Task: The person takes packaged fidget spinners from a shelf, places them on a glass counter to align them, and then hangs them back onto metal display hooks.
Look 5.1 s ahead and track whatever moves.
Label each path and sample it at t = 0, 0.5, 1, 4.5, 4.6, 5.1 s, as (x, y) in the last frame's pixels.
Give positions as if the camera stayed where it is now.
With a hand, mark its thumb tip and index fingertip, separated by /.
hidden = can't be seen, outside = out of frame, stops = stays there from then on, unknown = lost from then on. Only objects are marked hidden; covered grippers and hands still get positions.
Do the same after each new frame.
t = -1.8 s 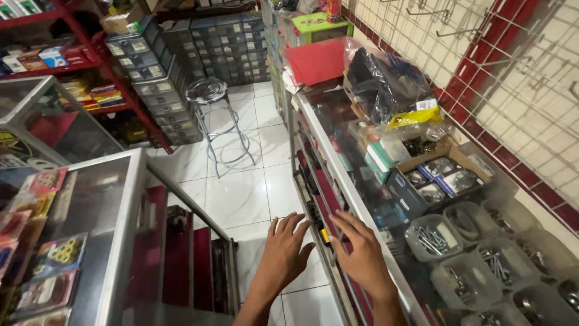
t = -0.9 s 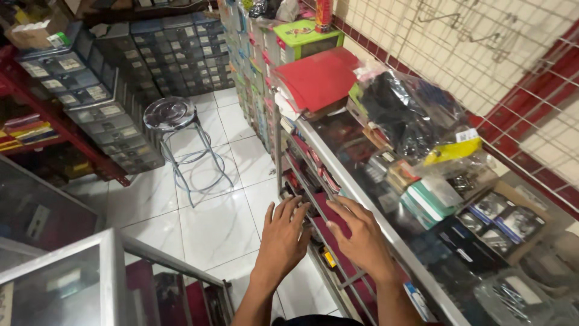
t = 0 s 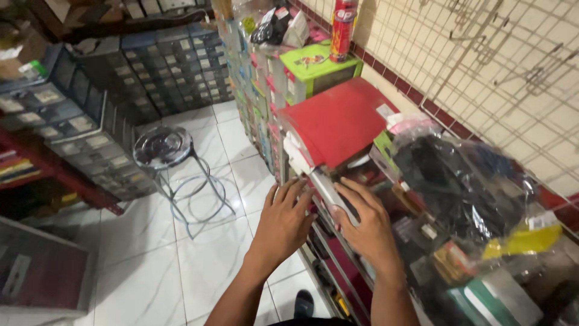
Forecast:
left hand: (311, 217)/(313, 190) (338, 153)/(339, 126) (330, 110)/(334, 84) unknown
right hand: (337, 209)/(339, 185) (353, 147)/(358, 124) (344, 112)/(349, 90) unknown

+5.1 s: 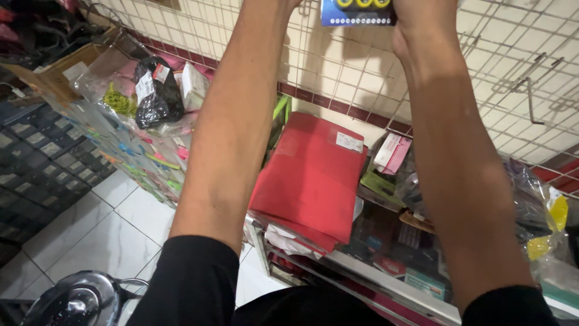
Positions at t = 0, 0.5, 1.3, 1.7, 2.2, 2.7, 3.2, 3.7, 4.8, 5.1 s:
blue blister pack of yellow rings: hidden (334, 38) (233, 189) (209, 239) (243, 309) outside outside outside hidden hidden

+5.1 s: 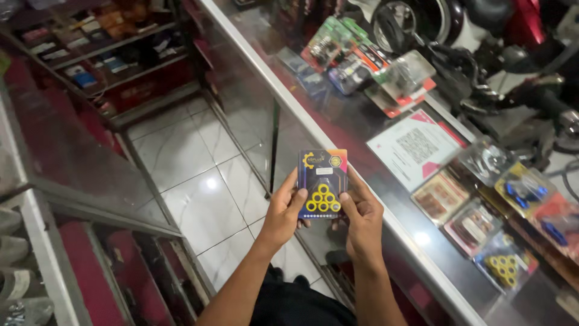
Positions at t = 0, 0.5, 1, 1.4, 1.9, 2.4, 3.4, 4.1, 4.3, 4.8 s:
blue blister pack of yellow rings: (322, 184) (272, 150) (187, 108) (164, 94) (171, 45) (184, 19) outside outside outside outside
left hand: (305, 190)/(303, 165) (256, 155)/(255, 135) (172, 114)/(173, 98) (151, 100)/(154, 88) (157, 49)/(160, 38) (172, 22)/(174, 14) outside outside outside outside
right hand: (340, 192)/(346, 166) (289, 156)/(293, 132) (202, 110)/(205, 90) (174, 93)/(180, 76) (182, 47)/(188, 32) (194, 18)/(199, 7) outside outside outside (254, 4)/outside

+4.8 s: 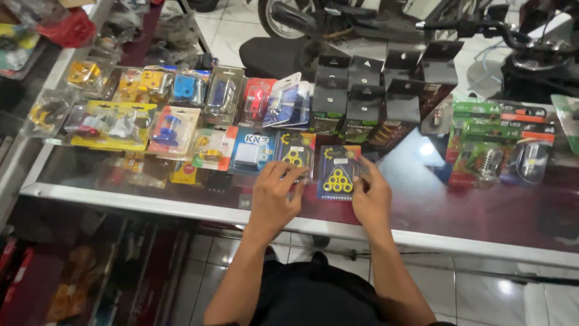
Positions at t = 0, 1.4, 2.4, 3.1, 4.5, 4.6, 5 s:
left hand: (303, 183)/(305, 170) (296, 183)/(299, 166) (298, 185)/(302, 161) (301, 191)/(307, 164) (312, 159)/(312, 126) (304, 167)/(305, 141) (302, 180)/(305, 161)
right hand: (355, 181)/(358, 160) (324, 185)/(328, 158) (333, 183)/(334, 155) (327, 190)/(327, 166) (335, 176)/(336, 158) (326, 189)/(325, 172) (332, 189)/(325, 173)

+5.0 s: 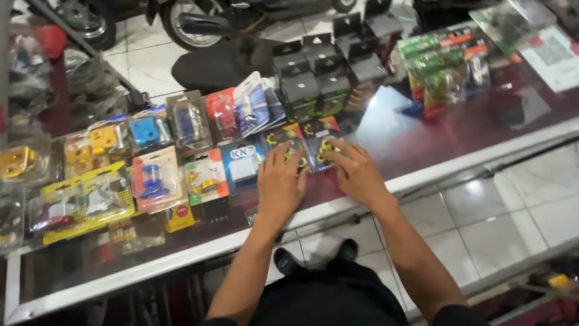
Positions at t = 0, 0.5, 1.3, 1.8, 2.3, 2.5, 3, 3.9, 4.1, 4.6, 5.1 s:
blue blister pack of yellow rings: (288, 150) (313, 156) hidden hidden hidden hidden hidden hidden hidden hidden hidden
left hand: (307, 170)/(302, 152) (381, 181)/(378, 158) outside outside outside outside outside outside outside outside outside
right hand: (336, 166)/(324, 155) (402, 192)/(399, 173) outside outside outside outside outside outside outside outside outside

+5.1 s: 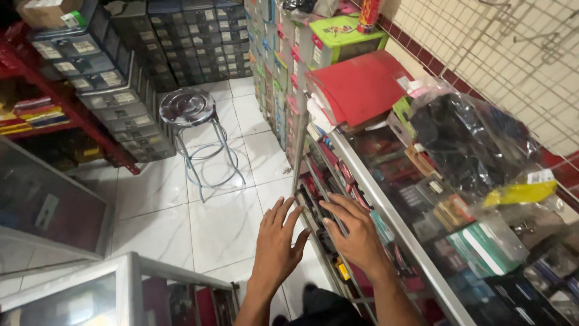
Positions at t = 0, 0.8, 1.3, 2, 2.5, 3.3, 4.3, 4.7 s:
left hand: (308, 232)/(302, 206) (311, 123)/(309, 101) (331, 102)/(334, 80) (330, 49)/(337, 28) (308, 17)/outside outside outside outside
right hand: (326, 221)/(323, 201) (325, 113)/(324, 97) (342, 94)/(344, 79) (337, 54)/(342, 39) (326, 20)/(330, 2) outside outside outside

